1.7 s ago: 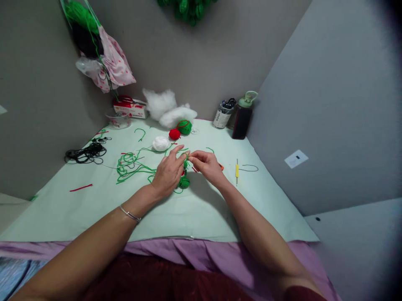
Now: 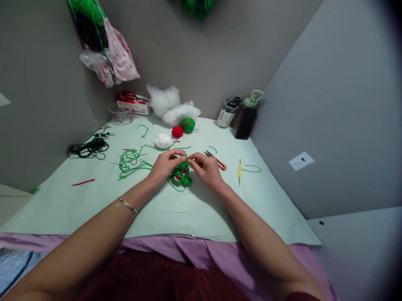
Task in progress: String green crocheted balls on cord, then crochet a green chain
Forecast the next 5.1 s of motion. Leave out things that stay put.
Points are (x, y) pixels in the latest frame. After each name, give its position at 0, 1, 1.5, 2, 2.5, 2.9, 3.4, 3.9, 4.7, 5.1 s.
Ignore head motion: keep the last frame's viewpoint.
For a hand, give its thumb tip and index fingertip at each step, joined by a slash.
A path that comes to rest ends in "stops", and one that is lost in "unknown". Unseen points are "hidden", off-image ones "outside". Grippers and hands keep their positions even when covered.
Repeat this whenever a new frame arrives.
needle threaded with green yarn: (187, 159) (188, 157) (188, 157) (190, 156) (193, 153) (194, 153) (208, 145) (194, 155) (209, 152) (214, 151)
left hand: (187, 157)/(185, 156) (184, 158)/(181, 159) (184, 155)/(179, 156) (187, 157)/(182, 158) (181, 153)/(177, 152) (190, 159)/(190, 160) (196, 170)/(199, 171) (192, 156)/(193, 155) (196, 163)/(197, 163) (183, 166)/(185, 163)
right hand: (188, 160)/(187, 163) (191, 159)/(189, 162) (191, 159)/(189, 162) (193, 158)/(191, 160) (196, 155)/(195, 158) (194, 154)/(195, 157) (209, 144)/(210, 147) (195, 155)/(197, 158) (211, 142)/(212, 147) (216, 148)/(216, 142)

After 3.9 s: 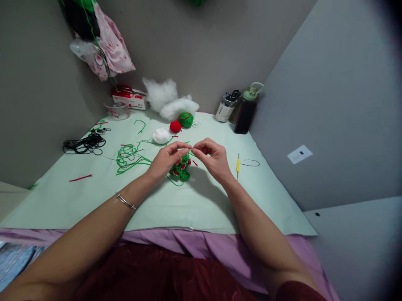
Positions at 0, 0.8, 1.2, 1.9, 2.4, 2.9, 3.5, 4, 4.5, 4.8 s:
green and red crocheted ball cluster: (180, 169) (181, 173) (180, 170) (183, 168) (182, 163) (183, 163) (181, 165) (178, 165) (183, 163) (181, 160)
needle threaded with green yarn: (192, 149) (207, 146) (212, 145) (187, 155) (187, 153) (190, 153) (192, 149) (196, 144) (197, 142) (199, 140)
left hand: (190, 150)/(191, 150) (194, 157)/(195, 158) (182, 161)/(183, 158) (186, 158)/(184, 154) (187, 152)/(185, 150) (187, 150)/(186, 149) (186, 148)/(185, 149) stops
right hand: (192, 149)/(195, 152) (209, 136)/(210, 140) (214, 142)/(214, 136) (188, 157)/(184, 156) (186, 157)/(184, 154) (190, 156)/(190, 158) (191, 152)/(192, 156) (194, 150)/(191, 150) (192, 151)/(190, 159) (185, 162)/(189, 166)

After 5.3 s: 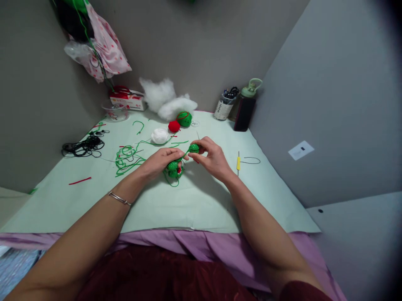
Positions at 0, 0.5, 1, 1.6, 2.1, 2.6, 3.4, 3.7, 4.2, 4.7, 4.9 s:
needle threaded with green yarn: (199, 137) (199, 134) (199, 134) (197, 141) (204, 138) (190, 151) (188, 152) stops
right hand: (189, 154)/(190, 148) (191, 154)/(189, 145) (191, 154)/(189, 145) (193, 146)/(190, 147) (201, 142)/(205, 143) (190, 150)/(192, 150) (189, 152)/(189, 154) stops

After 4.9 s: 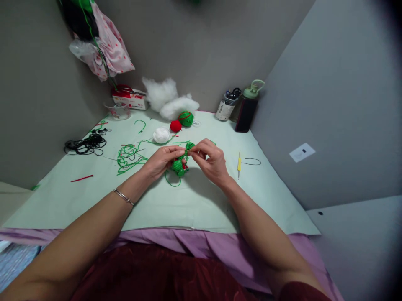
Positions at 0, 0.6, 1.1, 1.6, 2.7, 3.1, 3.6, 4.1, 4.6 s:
green and red crocheted ball cluster: (180, 164) (180, 163) (183, 163) (183, 162) (180, 170) (181, 173) (181, 176) (179, 159) (177, 159)
needle threaded with green yarn: (188, 151) (190, 151) (189, 150) (189, 149) (192, 148) (192, 155) (205, 145) (206, 134) (200, 137)
left hand: (188, 152)/(188, 153) (188, 151)/(185, 153) (190, 151)/(188, 150) (190, 151)/(185, 151) (193, 156)/(189, 160) (195, 162)/(191, 165) (196, 164)/(193, 169) (188, 147)/(187, 151) (183, 140)/(188, 141)
right hand: (192, 152)/(190, 156) (191, 150)/(191, 154) (191, 147)/(193, 152) (190, 147)/(192, 152) (193, 148)/(191, 148) (193, 152)/(195, 155) (203, 140)/(206, 146) (206, 140)/(205, 137) (202, 143)/(201, 141)

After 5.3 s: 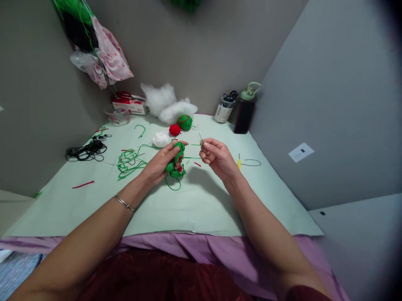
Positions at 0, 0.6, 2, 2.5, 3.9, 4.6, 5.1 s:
green and red crocheted ball cluster: (176, 163) (176, 162) (181, 163) (183, 162) (180, 162) (180, 167) (181, 176)
needle threaded with green yarn: (201, 139) (187, 155) (190, 155) (191, 152) (194, 152) (190, 154) (194, 155)
left hand: (183, 147)/(188, 145) (180, 144)/(186, 143) (188, 155)/(187, 148) (185, 150)/(187, 146) (184, 147)/(186, 150) (189, 153)/(187, 156) (194, 158)/(191, 169)
right hand: (203, 143)/(202, 144) (189, 156)/(190, 159) (188, 157)/(189, 157) (191, 156)/(188, 154) (196, 148)/(199, 149) (189, 155)/(190, 159) (192, 151)/(195, 154)

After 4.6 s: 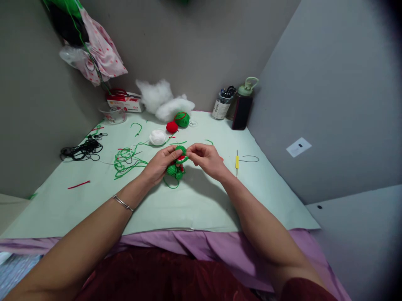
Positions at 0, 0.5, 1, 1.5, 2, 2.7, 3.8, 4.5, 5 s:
green and red crocheted ball cluster: (177, 165) (178, 173) (178, 175) (178, 178) (180, 175) (179, 173) (176, 166) (181, 164) (181, 165)
needle threaded with green yarn: (187, 151) (191, 152) (190, 153) (195, 146) (199, 144) (206, 135) (186, 151) stops
left hand: (186, 150)/(183, 153) (190, 155)/(188, 166) (192, 157)/(188, 167) (196, 163)/(185, 173) (194, 169)/(192, 163) (190, 155)/(190, 161) (181, 148)/(183, 147) (184, 153)/(181, 145) (184, 157)/(180, 147)
right hand: (186, 153)/(187, 157) (188, 148)/(192, 152) (189, 146)/(194, 152) (193, 141)/(199, 150) (198, 138)/(199, 139) (203, 133)/(203, 135) (187, 151)/(187, 156) stops

